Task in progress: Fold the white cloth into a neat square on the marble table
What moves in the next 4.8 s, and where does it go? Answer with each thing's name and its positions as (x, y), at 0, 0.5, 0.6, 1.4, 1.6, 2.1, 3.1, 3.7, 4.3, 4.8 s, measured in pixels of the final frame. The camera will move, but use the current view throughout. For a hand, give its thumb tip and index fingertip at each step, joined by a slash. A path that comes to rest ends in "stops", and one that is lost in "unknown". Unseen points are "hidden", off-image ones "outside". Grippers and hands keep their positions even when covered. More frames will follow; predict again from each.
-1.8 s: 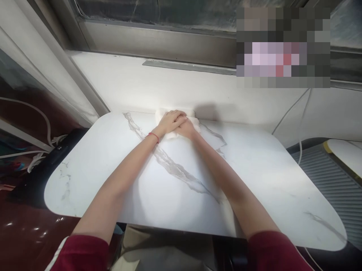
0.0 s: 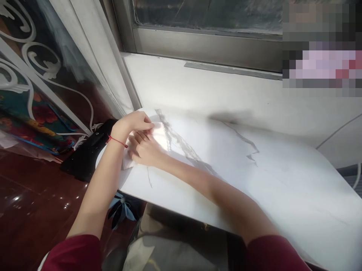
folded white cloth: (147, 145) (161, 119) (163, 118) (178, 157) (175, 179) (176, 135) (202, 122) (219, 186) (249, 178) (276, 150)
left hand: (154, 128)/(150, 134) (161, 118)/(162, 116) (163, 117)/(166, 114) (177, 150)/(171, 144) (174, 168)/(168, 168) (178, 132)/(175, 131) (201, 117)/(200, 116) (223, 185)/(218, 183) (251, 187)/(254, 179) (275, 155)/(276, 154)
right hand: (129, 151)/(129, 137) (144, 126)/(143, 115) (150, 123)/(149, 113) (161, 162)/(158, 148) (156, 189)/(152, 170) (166, 144)/(164, 136) (192, 127)/(191, 119) (217, 198)/(207, 196) (248, 191)/(233, 174) (267, 158)/(265, 162)

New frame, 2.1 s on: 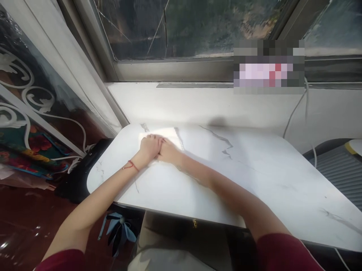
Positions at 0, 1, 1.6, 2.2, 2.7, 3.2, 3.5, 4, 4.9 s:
folded white cloth: (160, 145) (181, 130) (199, 183) (226, 171) (247, 144) (255, 134) (252, 135) (304, 177) (185, 135)
left hand: (160, 141)/(159, 141) (179, 126)/(179, 125) (202, 181)/(199, 181) (230, 180)/(232, 173) (247, 148)/(249, 147) (264, 127)/(254, 132) (261, 129)/(254, 128) (314, 175)/(298, 164) (187, 130)/(184, 131)
right hand: (152, 154)/(150, 147) (174, 136)/(173, 129) (197, 193)/(190, 194) (225, 184)/(212, 170) (242, 152)/(241, 156) (250, 137)/(245, 134) (251, 143)/(245, 132) (291, 184)/(282, 164) (180, 143)/(179, 141)

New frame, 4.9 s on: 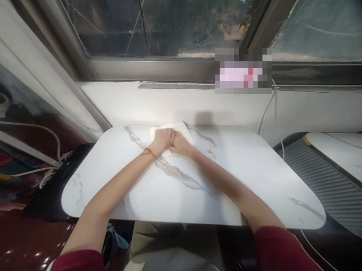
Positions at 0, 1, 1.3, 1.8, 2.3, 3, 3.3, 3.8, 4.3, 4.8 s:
folded white cloth: (171, 138) (134, 198) (101, 184) (140, 135) (148, 145) (157, 178) (167, 142) (169, 141) (170, 202) (187, 176)
left hand: (173, 133)/(170, 134) (127, 200)/(132, 184) (97, 188)/(106, 177) (139, 132)/(139, 129) (147, 139)/(145, 139) (158, 155)/(151, 161) (160, 147)/(162, 143) (159, 151)/(161, 145) (164, 189)/(160, 184) (177, 165)/(184, 163)
right hand: (167, 146)/(166, 144) (118, 224)/(113, 201) (87, 208)/(82, 187) (131, 144)/(129, 135) (139, 153)/(135, 144) (146, 194)/(144, 171) (163, 153)/(160, 142) (167, 146)/(164, 139) (163, 206)/(162, 189) (176, 185)/(176, 168)

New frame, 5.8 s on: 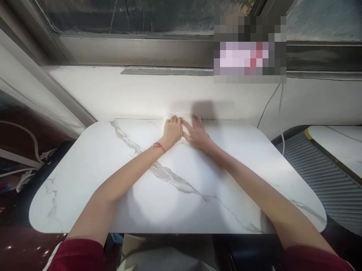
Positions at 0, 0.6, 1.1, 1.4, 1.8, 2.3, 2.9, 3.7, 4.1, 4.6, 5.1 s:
folded white cloth: (183, 127) (187, 140) (224, 209) (227, 182) (217, 135) (213, 129) (229, 149) (261, 162) (228, 129) (225, 129) (223, 152)
left hand: (180, 126)/(181, 119) (187, 144)/(185, 133) (235, 224)/(224, 189) (235, 195)/(227, 166) (219, 143)/(216, 129) (217, 132)/(214, 120) (234, 159)/(229, 140) (269, 174)/(261, 151) (234, 137)/(227, 123) (231, 134)/(224, 121) (225, 164)/(220, 143)
right hand: (182, 132)/(182, 121) (190, 146)/(189, 134) (235, 208)/(226, 185) (233, 182)/(226, 163) (219, 135)/(217, 126) (216, 125)/(214, 118) (236, 151)/(229, 137) (271, 164)/(262, 148) (234, 131)/(229, 121) (230, 127)/(226, 119) (230, 154)/(223, 141)

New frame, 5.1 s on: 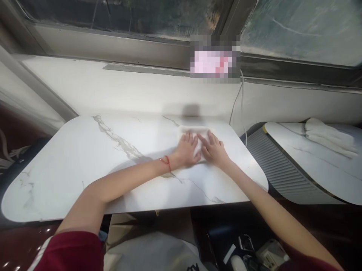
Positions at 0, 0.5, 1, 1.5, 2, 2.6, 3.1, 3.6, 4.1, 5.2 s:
folded white cloth: (198, 144) (192, 177) (175, 134) (172, 124) (171, 128) (141, 190) (137, 142) (128, 127) (119, 143) (89, 142)
left hand: (199, 154)/(196, 137) (194, 189)/(192, 164) (175, 139)/(174, 128) (169, 127)/(169, 118) (168, 131)/(168, 121) (136, 186)/(136, 185) (130, 147)/(135, 136) (114, 134)/(121, 127) (108, 143)/(114, 138) (83, 147)/(83, 134)
right hand: (203, 146)/(198, 135) (198, 180)/(194, 161) (178, 137)/(177, 127) (173, 124)/(172, 116) (173, 129)/(172, 120) (141, 196)/(143, 176) (136, 145)/(138, 134) (127, 126)/(129, 118) (113, 151)/(119, 136) (87, 153)/(86, 141)

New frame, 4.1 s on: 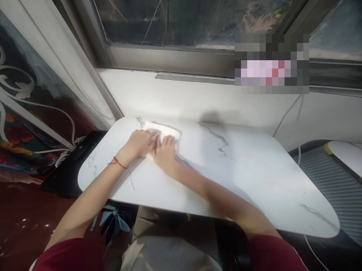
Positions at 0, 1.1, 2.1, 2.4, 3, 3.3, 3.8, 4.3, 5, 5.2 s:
folded white cloth: (159, 141) (135, 136) (149, 120) (150, 132) (165, 180) (173, 146) (183, 124) (183, 124) (184, 133) (192, 150)
left hand: (152, 139)/(155, 136) (131, 140)/(130, 129) (149, 121)/(144, 114) (149, 134)/(145, 126) (166, 185)/(164, 171) (172, 153)/(170, 140) (183, 127)/(180, 120) (184, 123)/(180, 118) (186, 136)/(182, 127) (194, 152)/(188, 144)
right hand: (154, 147)/(160, 134) (134, 146)/(133, 135) (154, 125)/(150, 119) (153, 140)/(150, 131) (172, 195)/(165, 175) (174, 155)/(172, 144) (186, 129)/(182, 122) (187, 126)/(183, 118) (189, 139)/(184, 130) (200, 154)/(192, 145)

